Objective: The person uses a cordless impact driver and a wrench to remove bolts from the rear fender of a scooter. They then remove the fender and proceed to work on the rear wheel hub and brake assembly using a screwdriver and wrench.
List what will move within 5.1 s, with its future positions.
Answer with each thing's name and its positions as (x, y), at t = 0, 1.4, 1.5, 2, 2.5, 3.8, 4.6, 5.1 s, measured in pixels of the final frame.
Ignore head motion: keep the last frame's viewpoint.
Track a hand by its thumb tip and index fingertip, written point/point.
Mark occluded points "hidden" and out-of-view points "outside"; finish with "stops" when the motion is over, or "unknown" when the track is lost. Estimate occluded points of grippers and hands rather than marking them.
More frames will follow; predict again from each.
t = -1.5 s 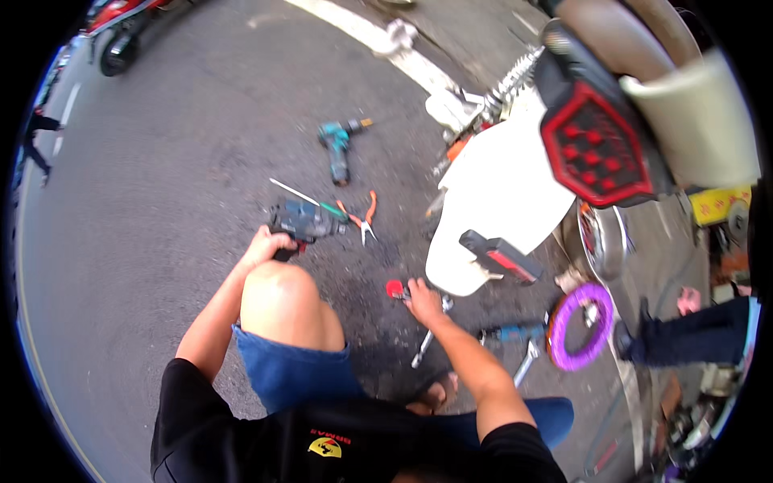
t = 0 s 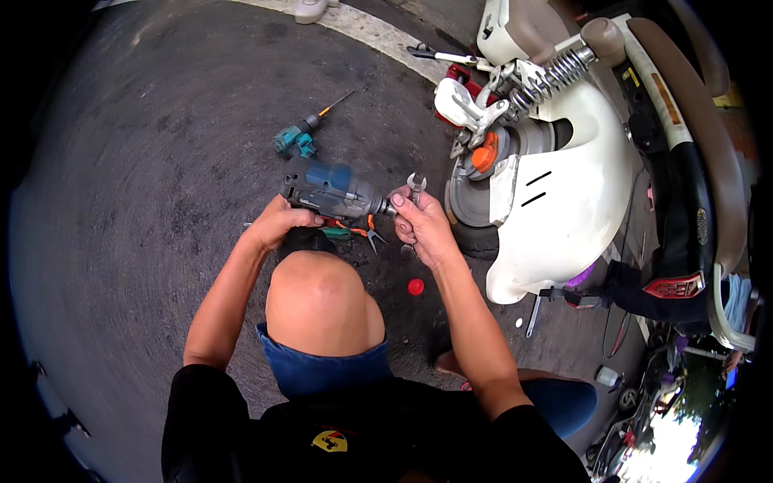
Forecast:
dark blue cordless impact driver: (329, 199) (419, 54) (423, 46) (428, 57) (427, 57) (437, 45) (442, 33) (433, 40)
short silver wrench: (413, 208) (439, 248) (456, 238) (499, 158) (511, 140) (529, 123) stops
metal socket bit: (385, 206) (479, 81) (481, 79) (484, 73) (485, 71) (496, 62) (499, 58) (489, 56)
left hand: (314, 222)/(325, 204) (410, 66)/(410, 62) (413, 55)/(414, 53) (427, 48)/(432, 63) (427, 41)/(433, 67) (442, 31)/(446, 53) (442, 36)/(443, 53) (432, 31)/(438, 55)
right hand: (395, 199)/(397, 205) (444, 245)/(434, 226) (463, 235)/(454, 214) (504, 151)/(494, 139) (515, 139)/(509, 131) (533, 128)/(528, 118) (532, 125)/(525, 111) (532, 126)/(523, 112)

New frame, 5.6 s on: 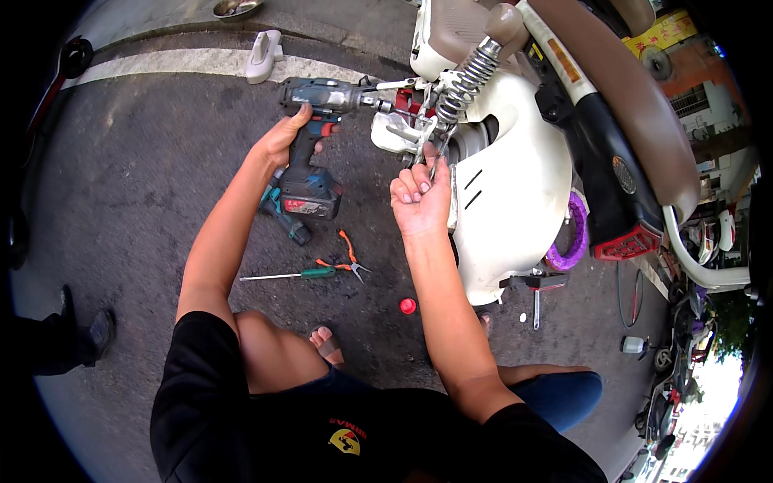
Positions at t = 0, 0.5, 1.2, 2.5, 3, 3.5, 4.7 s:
dark blue cordless impact driver: (312, 126) (237, 246) hidden (224, 269) stops
short silver wrench: (440, 155) (439, 155) (438, 154) (428, 172) (353, 238) (376, 257) (371, 247)
left hand: (310, 101)/(333, 116) (245, 219)/(246, 234) (391, 115)/(426, 154) (409, 138)/(435, 129) (340, 204)/(344, 205) (351, 123)/(345, 113) (376, 221)/(357, 215)
right hand: (441, 156)/(428, 147) (441, 158)/(423, 146) (440, 157)/(426, 149) (430, 177)/(408, 167) (358, 240)/(348, 248) (378, 261)/(380, 261) (564, 239)/(567, 221)

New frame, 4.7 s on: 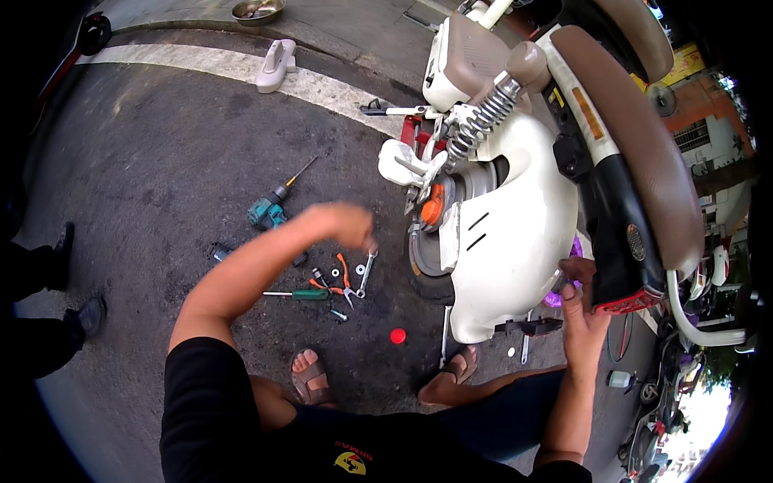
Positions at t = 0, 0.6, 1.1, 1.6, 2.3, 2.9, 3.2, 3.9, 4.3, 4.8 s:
white plastic rear fender: (517, 235) (508, 235) (479, 239) (482, 239) (487, 231) (482, 223) (469, 218) (411, 209) (404, 208) (405, 205)
left hand: (374, 251)/(356, 242) (504, 150)/(472, 146) (502, 152)/(470, 154) (485, 162)/(471, 143) (472, 176)/(455, 139) (457, 171)/(447, 149) (456, 169)/(446, 156) (414, 152)/(413, 153) (433, 169)/(429, 162) (430, 157)/(432, 155)
right hand: (564, 287)/(568, 268) (567, 239)/(549, 230) (538, 240)/(525, 233) (551, 196)/(523, 193) (546, 185)/(522, 174) (539, 185)/(520, 175) (529, 181)/(514, 173) (513, 158)/(499, 163) (490, 155)/(486, 160) (491, 145)/(485, 149)

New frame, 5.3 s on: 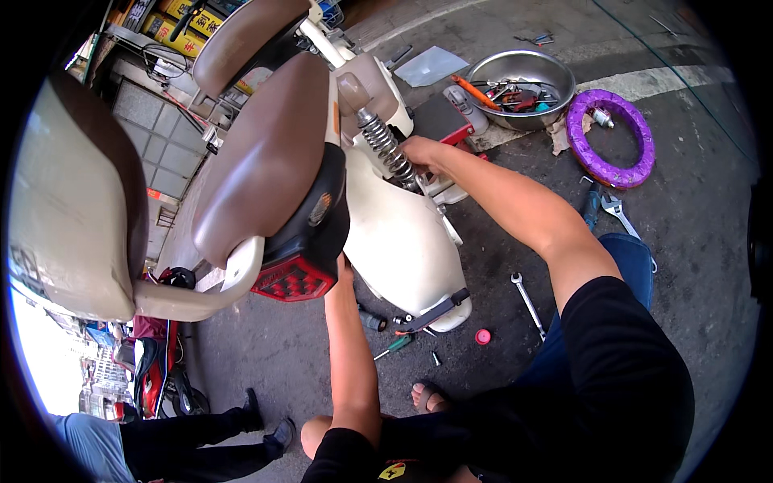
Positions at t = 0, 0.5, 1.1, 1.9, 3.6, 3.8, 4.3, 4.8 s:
white plastic rear fender: (402, 244) (398, 244) (402, 243) (424, 219) (417, 263) (419, 236) (415, 227) (421, 239)
left hand: (343, 225)/(341, 213) (341, 225)/(348, 216) (332, 231)/(335, 223) (350, 215)/(334, 204) (338, 212)/(327, 201) (337, 206)/(321, 199) (349, 217)/(336, 212) (348, 215)/(319, 200)
right hand: (392, 156)/(390, 162) (396, 139)/(397, 159) (384, 174)/(387, 165) (407, 159)/(403, 161) (407, 176)/(402, 186) (405, 168)/(404, 168) (416, 168)/(407, 174) (397, 166)/(393, 174)

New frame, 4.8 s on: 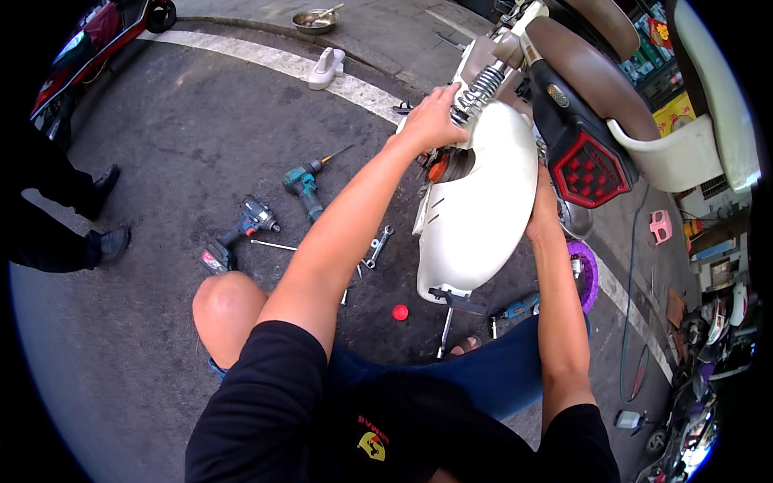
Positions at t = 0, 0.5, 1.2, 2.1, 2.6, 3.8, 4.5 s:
white plastic rear fender: (481, 208) (479, 206) (474, 229) (477, 208) (469, 240) (556, 355) (567, 346)
left hand: (461, 132)/(444, 94) (465, 133)/(457, 108) (451, 124)/(440, 104) (457, 132)/(457, 115) (467, 132)/(471, 130) (458, 74)/(459, 73) (492, 191)/(465, 150)
right hand: (540, 162)/(519, 157) (537, 177)/(513, 172) (526, 168)/(505, 165) (520, 207)/(521, 192) (500, 277)/(515, 257) (579, 333)/(570, 334) (575, 246)/(572, 238)

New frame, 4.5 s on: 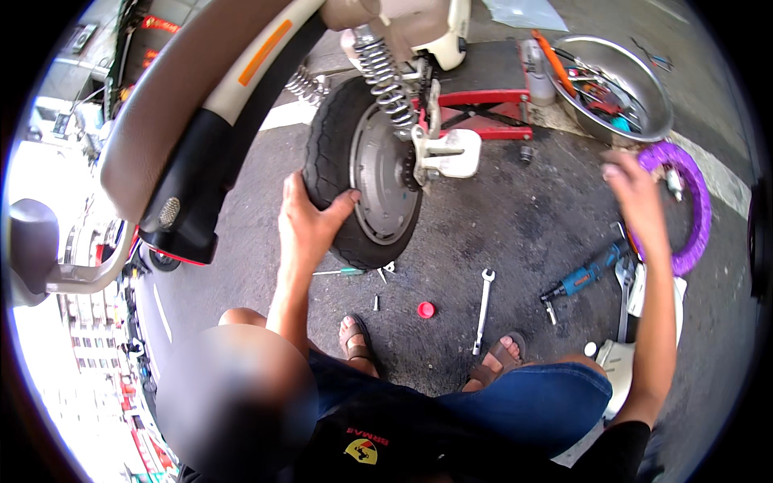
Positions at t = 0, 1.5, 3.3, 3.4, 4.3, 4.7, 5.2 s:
dark blue cordless impact driver: hidden (299, 269) (447, 290) (453, 287) (471, 287) stops
green-handled screwdriver: (338, 272) (338, 272) (628, 123) (623, 116) (586, 99) (582, 96) (587, 92)
left hand: (354, 192)/(309, 171) (303, 283)/(292, 273) (426, 304)/(417, 280) (448, 304)/(435, 281) (344, 193)/(303, 171) (343, 195)/(298, 180) (346, 191)/(305, 173)
right hand: (611, 172)/(609, 158) (340, 293)/(328, 282) (620, 175)/(628, 172) (621, 155)/(630, 154) (588, 113)/(590, 106) (583, 115)/(590, 109) (587, 104)/(590, 91)

